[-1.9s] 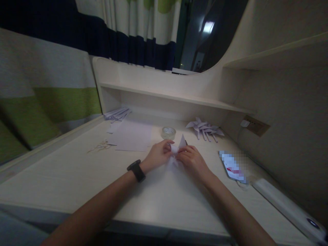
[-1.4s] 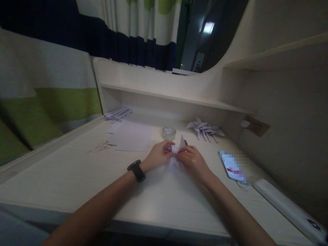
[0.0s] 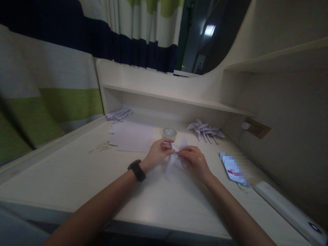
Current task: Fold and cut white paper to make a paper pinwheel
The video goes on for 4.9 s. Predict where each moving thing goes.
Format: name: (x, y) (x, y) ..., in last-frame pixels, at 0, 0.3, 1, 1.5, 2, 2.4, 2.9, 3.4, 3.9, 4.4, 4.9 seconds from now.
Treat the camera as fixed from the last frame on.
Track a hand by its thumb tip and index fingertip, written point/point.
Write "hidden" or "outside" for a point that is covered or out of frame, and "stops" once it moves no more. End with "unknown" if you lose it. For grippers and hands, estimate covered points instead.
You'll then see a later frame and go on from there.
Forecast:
white paper pinwheel: (176, 152) (175, 152) (176, 151) (177, 152) (177, 154) (178, 150) (178, 146) (181, 144) (183, 144) stops
left hand: (175, 151)/(174, 143) (177, 151)/(175, 142) (177, 152)/(174, 143) (178, 152)/(177, 144) (180, 157)/(179, 145) (176, 152)/(176, 139) (175, 146)/(175, 152) (176, 146)/(180, 145) (177, 145)/(181, 147) (177, 144)/(181, 146) (179, 148)/(182, 145)
right hand: (180, 156)/(177, 154) (180, 156)/(177, 154) (182, 155)/(178, 155) (181, 155)/(179, 152) (179, 156)/(180, 150) (181, 153)/(182, 150) (183, 152)/(183, 150) (188, 151)/(184, 149) stops

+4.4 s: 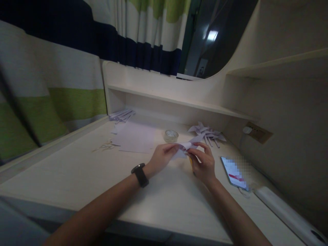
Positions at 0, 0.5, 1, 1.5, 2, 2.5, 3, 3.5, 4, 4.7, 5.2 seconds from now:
white paper pinwheel: (186, 147) (186, 148) (187, 148) (187, 150) (186, 148) (187, 145) (186, 146) (186, 146) (187, 146) (185, 147) (181, 158)
left hand: (179, 147)/(183, 149) (181, 150)/(184, 147) (182, 152)/(186, 149) (182, 153)/(186, 150) (180, 151)/(185, 150) (182, 151)/(185, 146) (180, 149)/(183, 147) (180, 150)/(183, 146) (181, 150)/(184, 147) (180, 152)/(187, 149) (175, 152)/(182, 151)

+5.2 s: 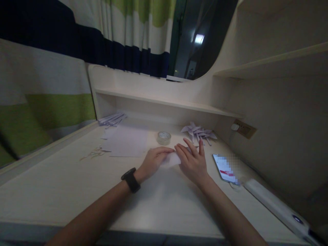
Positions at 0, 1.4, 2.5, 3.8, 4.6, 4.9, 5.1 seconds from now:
white paper pinwheel: (173, 159) (171, 154) (168, 152) (172, 152) (176, 152) stops
left hand: (166, 153)/(174, 152) (165, 150)/(168, 153) (169, 157)/(169, 160) stops
right hand: (181, 155)/(175, 148) (176, 158)/(177, 148) (175, 159)/(173, 154) (178, 157)/(175, 157) (176, 156)/(173, 158) (177, 158)/(175, 158) (177, 158)/(176, 159)

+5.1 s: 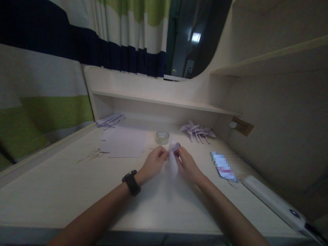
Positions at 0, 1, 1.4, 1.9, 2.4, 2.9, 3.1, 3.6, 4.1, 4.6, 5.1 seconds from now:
white paper pinwheel: (173, 153) (172, 151) (176, 153) (190, 145) (184, 146) (176, 149) (176, 149) (176, 150) (175, 149) (176, 151) (177, 152)
rolled white paper stick: (152, 148) (152, 148) (157, 146) (161, 144) (165, 143) (167, 152) (166, 153) (166, 157) stops
left hand: (168, 152)/(166, 157) (167, 152)/(167, 156) (164, 147)/(163, 153) (168, 152)/(169, 152) (170, 143)/(172, 141) (172, 151)/(174, 147) (171, 151)/(174, 148) (170, 153)/(174, 149) (172, 154)/(173, 148) (173, 155)/(177, 154) (171, 153)/(174, 153)
right hand: (175, 157)/(174, 158) (173, 156)/(172, 157) (176, 152)/(176, 154) (191, 142)/(189, 140) (186, 146)/(184, 145) (179, 151)/(178, 153) (179, 151)/(177, 153) (179, 153)/(178, 153) (180, 156)/(176, 153) (181, 157)/(176, 154) (181, 154)/(178, 155)

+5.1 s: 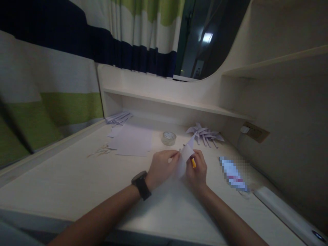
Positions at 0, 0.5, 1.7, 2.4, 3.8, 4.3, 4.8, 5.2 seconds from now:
white paper pinwheel: (185, 155) (184, 156) (183, 154) (179, 149) (173, 138) (181, 136) (189, 132) (182, 130)
rolled white paper stick: (171, 159) hidden (169, 155) hidden (172, 155) (178, 155) (182, 153) (176, 150)
left hand: (179, 155)/(181, 156) (179, 157)/(184, 155) (177, 152)/(179, 153) (178, 153)/(177, 158) (163, 136)/(168, 143) (177, 154)/(175, 160) (179, 161)/(183, 156) (176, 159)/(177, 154)
right hand: (189, 157)/(186, 158) (187, 156)/(185, 160) (185, 156)/(184, 160) (183, 161)/(181, 157) (173, 162)/(171, 164) (179, 159)/(177, 160) (180, 154)/(178, 157) (184, 155)/(181, 155)

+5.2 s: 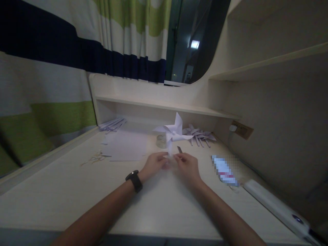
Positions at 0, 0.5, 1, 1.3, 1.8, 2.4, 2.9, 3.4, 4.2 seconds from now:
white paper pinwheel: (174, 133) (176, 135) (174, 136) (179, 137) (166, 132) (167, 134) (183, 127) (184, 131) (183, 131)
rolled white paper stick: (170, 152) (170, 152) (171, 155) (172, 155) (166, 154) (169, 155) (184, 139) stops
left hand: (169, 160)/(171, 156) (168, 160)/(169, 157) (170, 165)/(173, 166) (172, 165)/(173, 169) (169, 158)/(169, 160) (172, 162)/(172, 164) (164, 171)/(167, 170) (163, 174)/(167, 174) (164, 177)/(169, 174)
right hand: (177, 156)/(175, 156) (189, 150)/(188, 147) (171, 160)/(174, 156) (170, 161)/(171, 150) (167, 164)/(167, 168) (169, 164)/(168, 166) (185, 145)/(185, 146) (186, 143)/(188, 143) (187, 145)/(189, 146)

